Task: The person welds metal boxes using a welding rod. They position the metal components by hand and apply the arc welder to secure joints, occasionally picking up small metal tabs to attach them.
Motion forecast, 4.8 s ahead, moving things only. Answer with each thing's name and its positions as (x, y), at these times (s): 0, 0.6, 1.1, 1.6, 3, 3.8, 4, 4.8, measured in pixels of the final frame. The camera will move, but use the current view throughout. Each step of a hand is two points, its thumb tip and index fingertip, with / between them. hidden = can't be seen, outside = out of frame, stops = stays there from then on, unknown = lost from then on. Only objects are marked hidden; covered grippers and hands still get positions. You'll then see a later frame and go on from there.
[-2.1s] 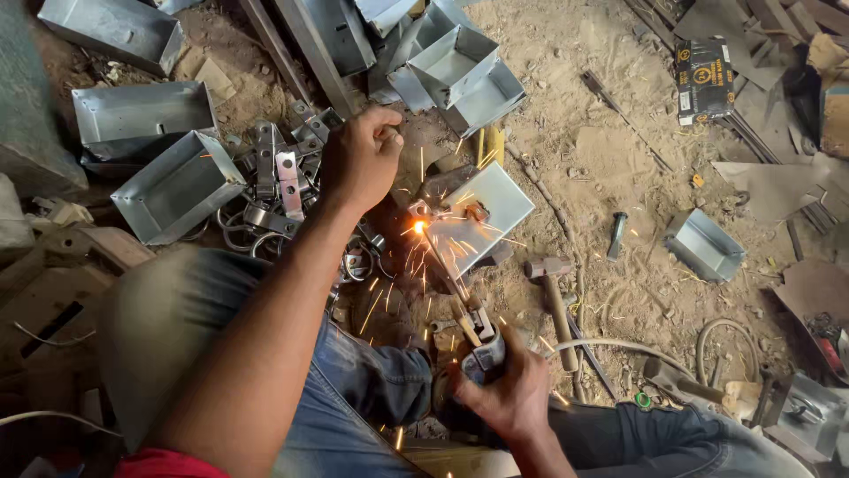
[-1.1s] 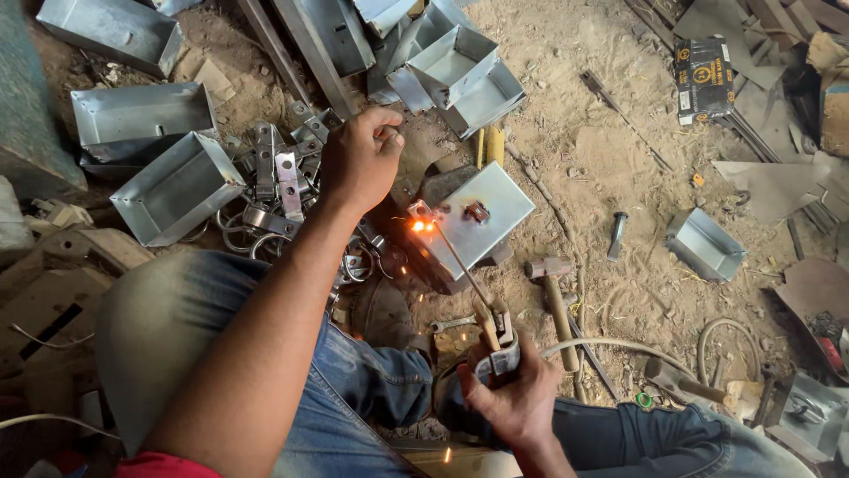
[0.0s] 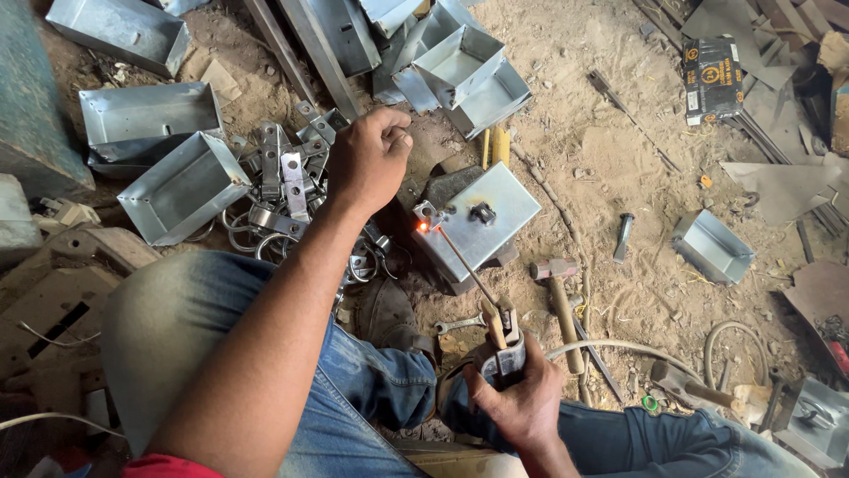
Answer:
welding electrode holder with rod: (507, 348) (502, 339) (499, 338) (531, 338) (699, 304) (607, 288) (618, 283) (667, 288)
left hand: (407, 139)/(405, 124) (409, 140)/(408, 122) (408, 140)/(406, 121) (407, 141)/(403, 125) (403, 141)/(401, 128) (404, 146)/(403, 130) (420, 146)/(421, 126) (467, 323)/(461, 284)
right hand: (466, 366)/(493, 343) (463, 367)/(483, 326) (462, 368)/(482, 322) (482, 356)/(506, 324) (641, 317)/(659, 309) (566, 303)/(581, 297) (575, 296)/(589, 292) (628, 292)/(632, 293)

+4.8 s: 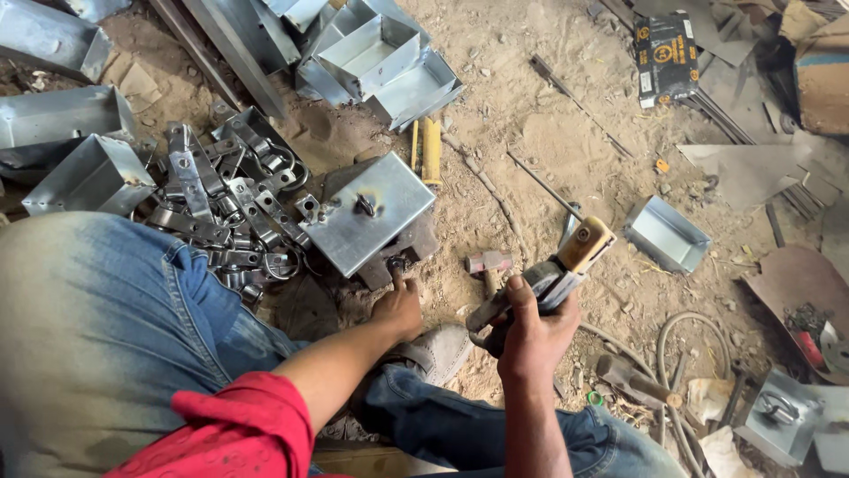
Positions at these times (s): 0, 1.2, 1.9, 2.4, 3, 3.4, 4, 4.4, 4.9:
welding electrode holder with rod: (557, 275) (558, 277) (557, 276) (554, 277) (531, 275) (515, 271) (505, 271) (502, 274) (499, 275)
small metal tab with hole: hidden hidden hidden (438, 304) (373, 189) (376, 189) (363, 181) (367, 181) (357, 177)
left hand: (408, 317)/(406, 278) (411, 303)/(404, 269) (443, 320)/(436, 310) (425, 298)/(428, 279) (385, 185)/(388, 184) (374, 186)/(378, 171) (364, 170)/(368, 160) (361, 172)/(365, 162) (353, 160)/(361, 157)
right hand: (516, 280)/(526, 281) (514, 285)/(529, 284) (512, 279)/(525, 281) (510, 280)/(526, 280) (490, 280)/(505, 283) (470, 280)/(491, 282) (462, 283)/(484, 280) stops

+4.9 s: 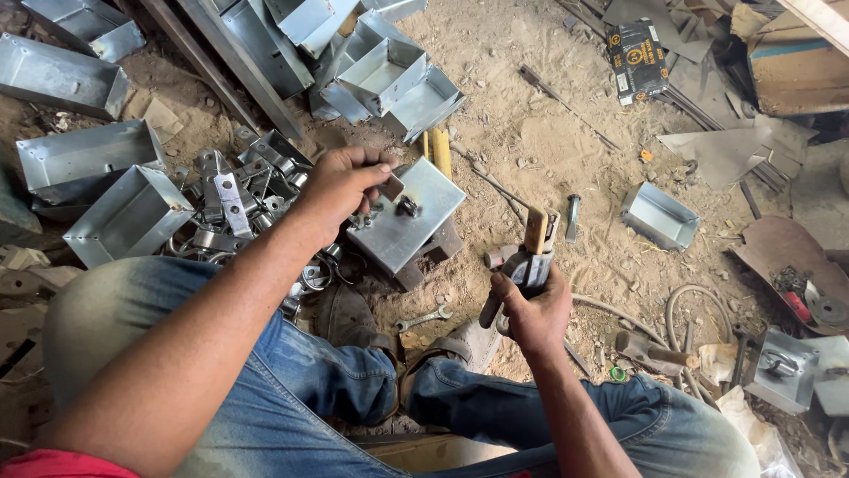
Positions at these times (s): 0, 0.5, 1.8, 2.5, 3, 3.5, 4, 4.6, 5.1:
welding electrode holder with rod: (531, 262) (533, 261) (530, 260) (532, 259) (531, 259) (535, 257) (540, 264) (548, 258) (548, 257)
metal box with welded loop: (407, 215) (407, 215) (407, 215) (407, 215) (407, 215) (407, 215) (409, 214) (401, 194) (409, 193)
left hand: (386, 171)/(392, 167) (386, 172)/(392, 166) (395, 185)/(395, 174) (379, 183)/(387, 179) (408, 208)/(398, 206) (399, 213)/(383, 216) (400, 253)/(393, 279) (372, 218)/(361, 235) (365, 192)/(357, 191)

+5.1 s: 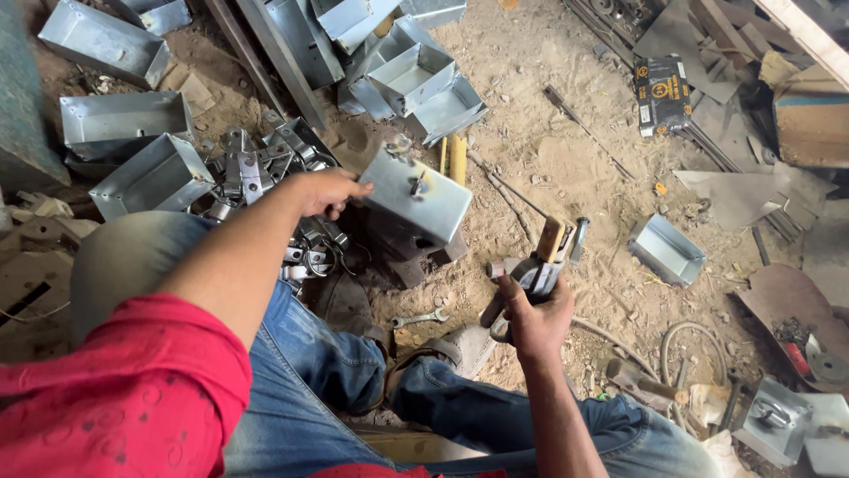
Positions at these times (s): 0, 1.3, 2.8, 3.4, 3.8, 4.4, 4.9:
welding electrode holder with rod: (541, 268) (514, 275) (474, 292) (474, 297) (474, 301) (467, 308) (467, 311)
metal box with welded loop: (415, 194) (405, 178) stops
small metal tab with hole: hidden (385, 225) (400, 223) (403, 227) stops
left hand: (373, 188)/(366, 188) (385, 232)/(387, 214) (389, 226)/(374, 217) (389, 230)/(372, 220) stops
right hand: (504, 277)/(519, 279) (477, 290)/(493, 288) (436, 311)/(456, 299) (436, 319)/(463, 302) (435, 320)/(460, 308) (429, 321)/(467, 296) (427, 325)/(449, 315)

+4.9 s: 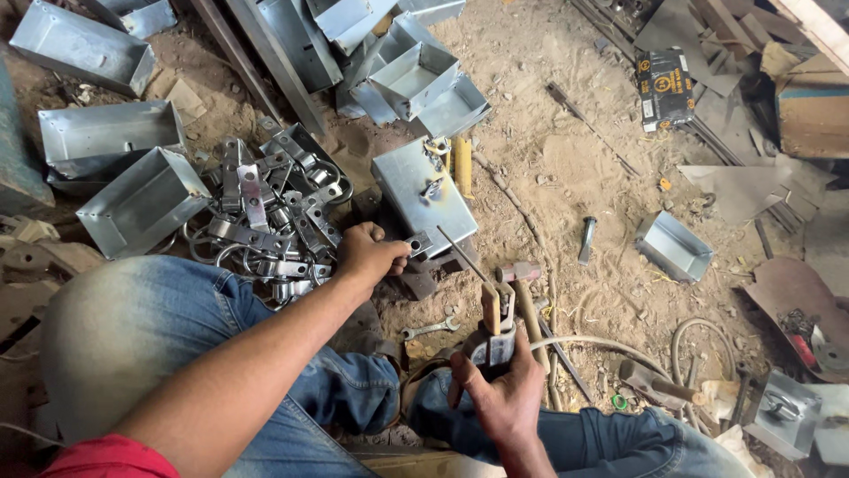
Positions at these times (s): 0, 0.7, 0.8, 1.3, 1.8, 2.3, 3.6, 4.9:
left hand: (405, 245)/(381, 237) (408, 240)/(378, 237) (408, 239)/(379, 234) (405, 241)/(381, 234) (406, 241)/(381, 235) (404, 243)/(380, 236) (392, 245)/(388, 242) (410, 245)/(407, 244)
right hand: (455, 355)/(475, 341) (450, 353)/(474, 321) (458, 354)/(478, 328) (452, 356)/(472, 341) (451, 354)/(471, 331) (452, 354)/(474, 332) (450, 355)/(471, 340) (454, 351)/(478, 329)

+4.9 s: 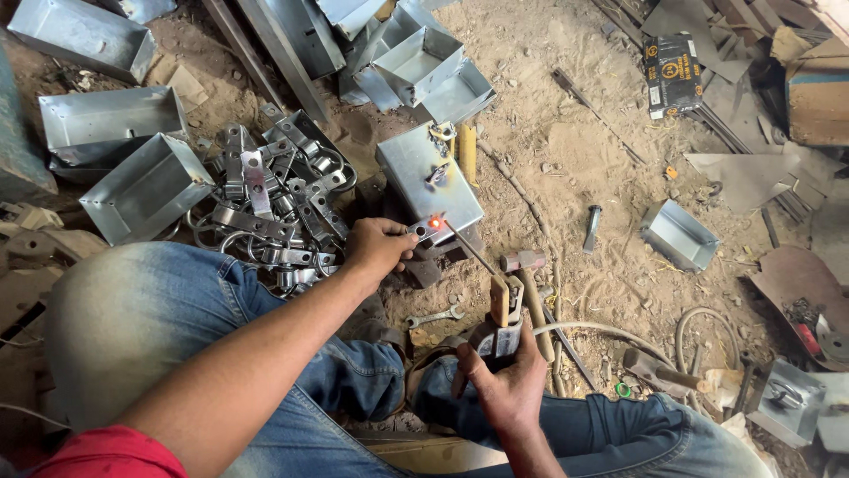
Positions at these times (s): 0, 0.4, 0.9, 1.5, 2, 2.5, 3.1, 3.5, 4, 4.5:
welding electrode holder with rod: (500, 328) (500, 330) (493, 337) (493, 342) (491, 344) (508, 342) (508, 333) (490, 324) (488, 319) (487, 313)
left hand: (415, 237)/(412, 237) (415, 238)/(411, 238) (406, 224)/(391, 198) (373, 161)/(362, 149) (373, 159)/(362, 148) (371, 157)/(360, 151) (371, 153)/(362, 144) stops
right hand: (460, 344)/(484, 322) (462, 348)/(483, 327) (455, 354)/(480, 338) (457, 360)/(477, 347) (456, 366)/(472, 355) (466, 361)/(493, 326) (465, 350)/(488, 321) (449, 345)/(477, 330) (447, 333)/(480, 307) (446, 334)/(476, 318)

